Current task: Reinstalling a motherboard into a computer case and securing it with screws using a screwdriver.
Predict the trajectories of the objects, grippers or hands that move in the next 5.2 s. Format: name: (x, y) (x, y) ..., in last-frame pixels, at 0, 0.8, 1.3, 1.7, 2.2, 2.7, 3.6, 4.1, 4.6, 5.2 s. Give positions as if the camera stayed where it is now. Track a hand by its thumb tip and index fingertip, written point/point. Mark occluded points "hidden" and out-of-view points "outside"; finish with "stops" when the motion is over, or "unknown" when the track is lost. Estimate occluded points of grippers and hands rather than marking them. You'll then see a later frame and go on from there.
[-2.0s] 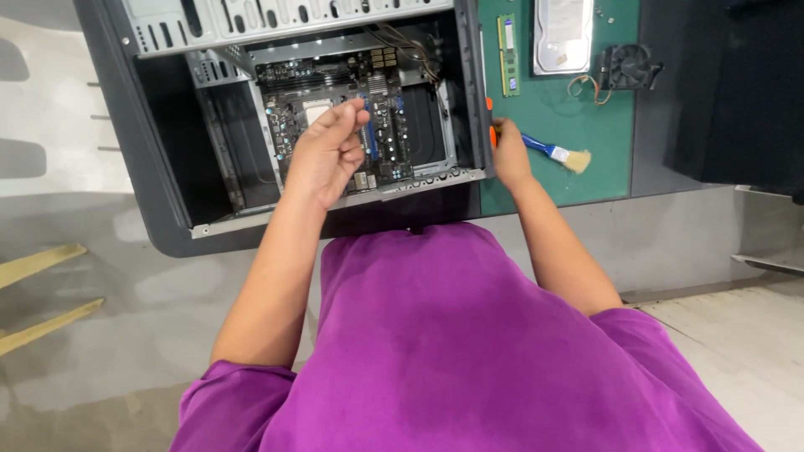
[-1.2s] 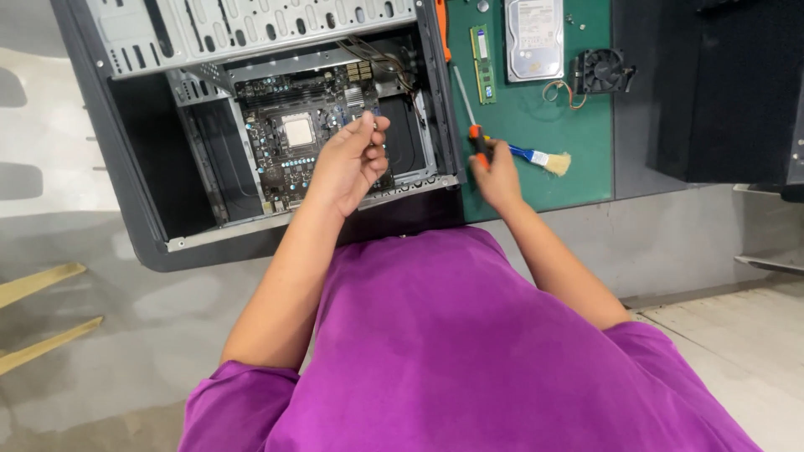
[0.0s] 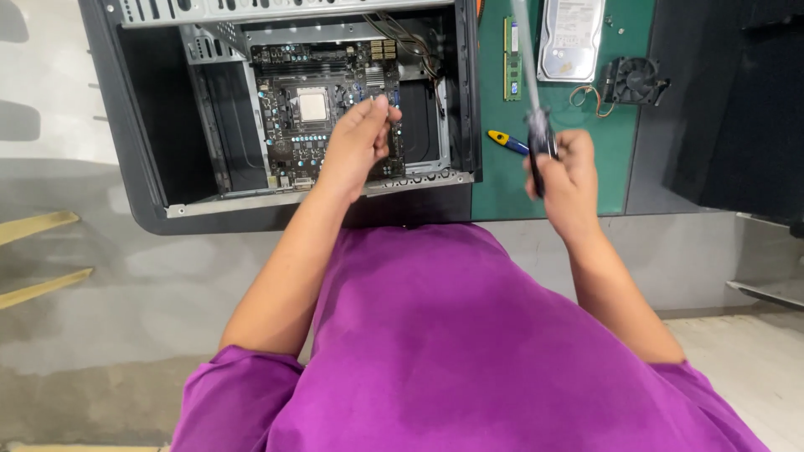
long screwdriver with translucent black handle: (538, 119) (468, 169) (472, 169) (475, 169) (480, 168) (486, 163) (490, 157) (526, 150) (518, 151) (500, 139)
small silver screw: hidden (367, 96) (369, 97) (375, 100) (374, 99) (385, 88) (394, 68) hidden hidden hidden
small silver screw: hidden hidden hidden hidden hidden (368, 120) (365, 87) (406, 123) (415, 142) hidden
left hand: (380, 100)/(399, 118) (359, 79)/(380, 100) (361, 81)/(380, 100) (370, 83)/(382, 103) (364, 80)/(384, 99) (347, 73)/(393, 80) (365, 91)/(376, 92) (405, 119)/(411, 129) (424, 131)/(451, 90) (421, 146)/(442, 100)
right hand: (543, 158)/(546, 145) (494, 197)/(495, 179) (499, 196)/(499, 178) (502, 196)/(504, 177) (508, 198)/(512, 176) (511, 195)/(519, 176) (513, 191)/(521, 172) (490, 202)/(504, 190) (484, 199)/(498, 187) (486, 183)/(497, 169)

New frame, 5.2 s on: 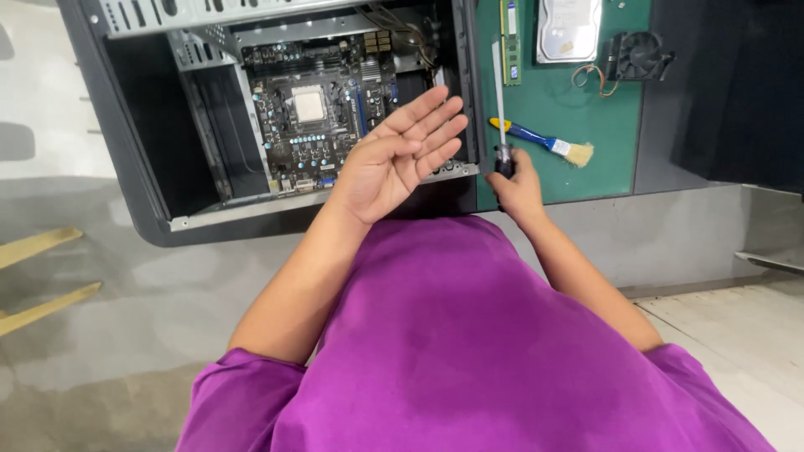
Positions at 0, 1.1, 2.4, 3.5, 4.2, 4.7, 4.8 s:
small silver screw: hidden hidden hidden (481, 152) (451, 156) (418, 158) (399, 157)
left hand: (423, 143)/(442, 94) (424, 137)/(447, 91) (437, 150)/(456, 112) (370, 106)/(455, 113) (447, 169)/(452, 151) (411, 169)/(406, 161) (390, 169)/(386, 161)
right hand: (490, 174)/(500, 159) (479, 152)/(478, 136) (446, 152)/(449, 154) (488, 144)/(474, 143) (454, 155)/(460, 147) (420, 159)/(424, 155) (402, 158)/(403, 159)

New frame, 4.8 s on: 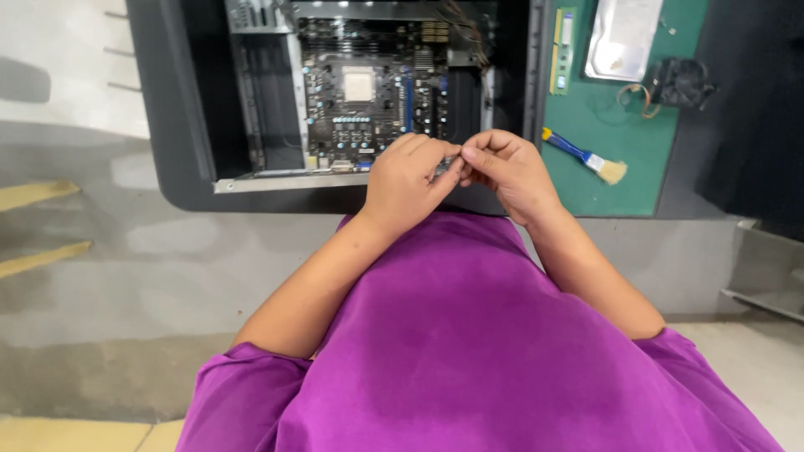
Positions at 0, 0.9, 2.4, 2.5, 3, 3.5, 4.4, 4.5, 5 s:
small silver screw: (461, 149) hidden hidden hidden hidden (446, 65) (596, 99) (593, 94) (596, 70)
left hand: (461, 159)/(458, 151) (330, 71)/(306, 33) (312, 74)/(306, 53) (310, 73)/(306, 56) (314, 69)/(308, 66) (441, 78)/(442, 53) (596, 108)/(596, 90) (594, 102)/(590, 86) (560, 73)/(549, 65)
right hand: (465, 151)/(463, 152) (417, 57)/(420, 67) (419, 62)/(427, 79) (419, 61)/(426, 76) (413, 55)/(422, 69) (447, 68)/(445, 74) (564, 168)/(583, 144) (561, 162)/(571, 146) (540, 173)/(539, 162)

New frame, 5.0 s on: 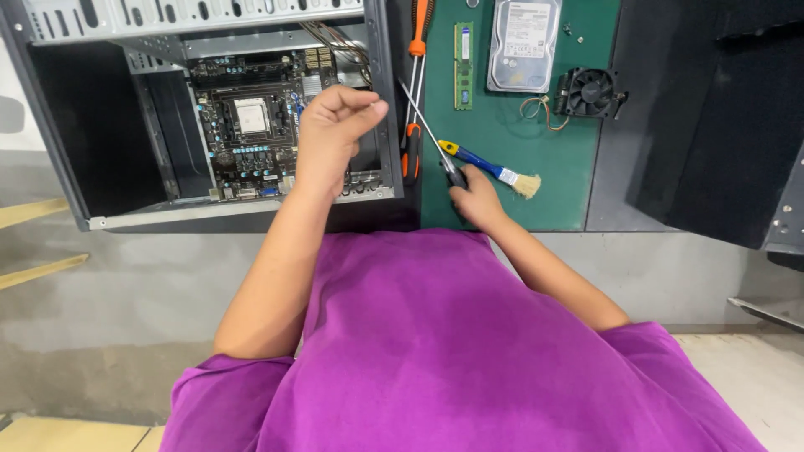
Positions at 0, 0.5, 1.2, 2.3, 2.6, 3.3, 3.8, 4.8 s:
open black computer case: (219, 94) (219, 94) (219, 94) (219, 94) (219, 94) (155, 104) (195, 83) (204, 80)
black motherboard: (266, 126) (266, 126) (266, 126) (266, 126) (266, 126) (266, 126) (266, 126) (287, 130)
long screwdriver with translucent black handle: (438, 148) (467, 160) (478, 161) (463, 141) (457, 102) (518, 87) (480, 86) outside
small silver screw: (413, 102) (407, 77) (411, 83) (383, 50) (383, 11) hidden hidden outside
left hand: (384, 106)/(375, 98) (399, 84)/(393, 83) (406, 78)/(396, 80) (406, 63)/(399, 43) (368, 47)/(351, 39) (328, 175)/(312, 188) (376, 125)/(359, 135) (189, 88)/(202, 87)
right hand: (453, 190)/(455, 178) (470, 202)/(480, 189) (477, 199)/(488, 186) (457, 186)/(469, 173) (450, 153)/(462, 146) (500, 141)/(501, 139) (472, 148)/(483, 132) (299, 144)/(307, 91)

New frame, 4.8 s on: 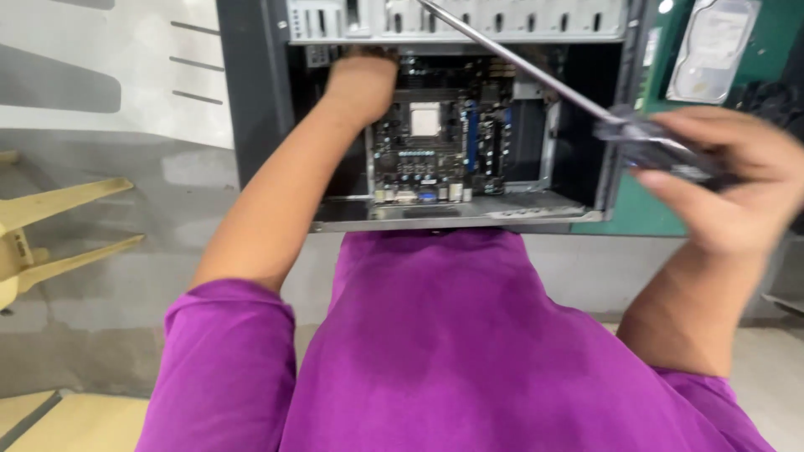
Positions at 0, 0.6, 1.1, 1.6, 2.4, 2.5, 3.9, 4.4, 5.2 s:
black motherboard: (442, 129) (426, 124) (435, 115) (433, 115) (427, 121) (426, 121) (426, 127) (429, 133) (430, 121)
long screwdriver with translucent black handle: (590, 108) (570, 157) (482, 145) (480, 131) (430, 139) (418, 143) (376, 192) stops
small silver screw: (425, 4) (407, 127) (399, 149) (397, 181) (365, 165) (362, 163) hidden hidden hidden
left hand: (376, 86)/(382, 83) (409, 83)/(407, 71) (399, 77)/(411, 64) (405, 72)/(417, 52) (396, 79)/(413, 57) (399, 80)/(416, 51) (405, 83)/(421, 50) (402, 79)/(420, 45) (410, 80)/(426, 44)
right hand: (638, 175)/(671, 124) (664, 198)/(680, 160) (530, 151)/(549, 125) (526, 83)/(534, 77) (466, 110)/(484, 94) (447, 126)/(462, 109) (387, 197)/(364, 175) (387, 225)/(396, 183) (416, 209)/(370, 180)

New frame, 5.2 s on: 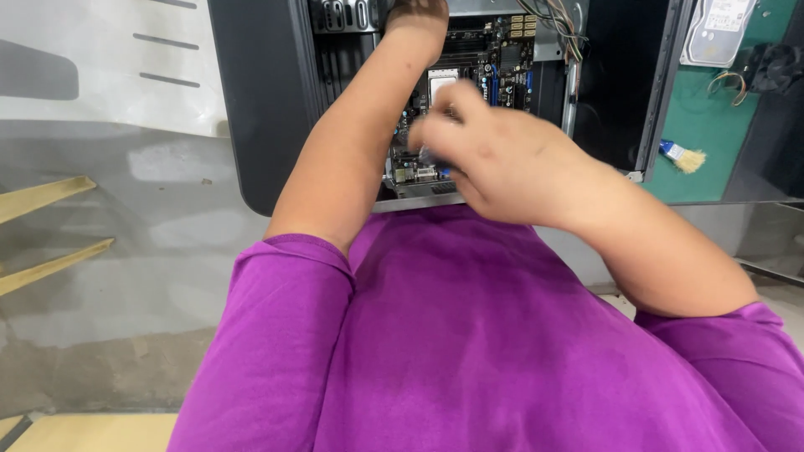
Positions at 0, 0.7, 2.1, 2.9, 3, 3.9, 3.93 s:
black motherboard: (462, 82) (462, 90) stops
long screwdriver with translucent black handle: (430, 156) (431, 166) (408, 151) hidden hidden hidden hidden
left hand: (418, 47)/(433, 7) (416, 45)/(427, 18) (414, 41)/(426, 18) (411, 46)/(424, 19) (411, 43)/(421, 23) (413, 47)/(426, 9) (413, 47)/(425, 12)
right hand: (467, 173)/(419, 142) (470, 166)/(414, 156) (430, 178)/(428, 179) (441, 195)/(411, 188) (443, 188)/(432, 187) (468, 178)/(423, 158) (471, 177)/(430, 161)

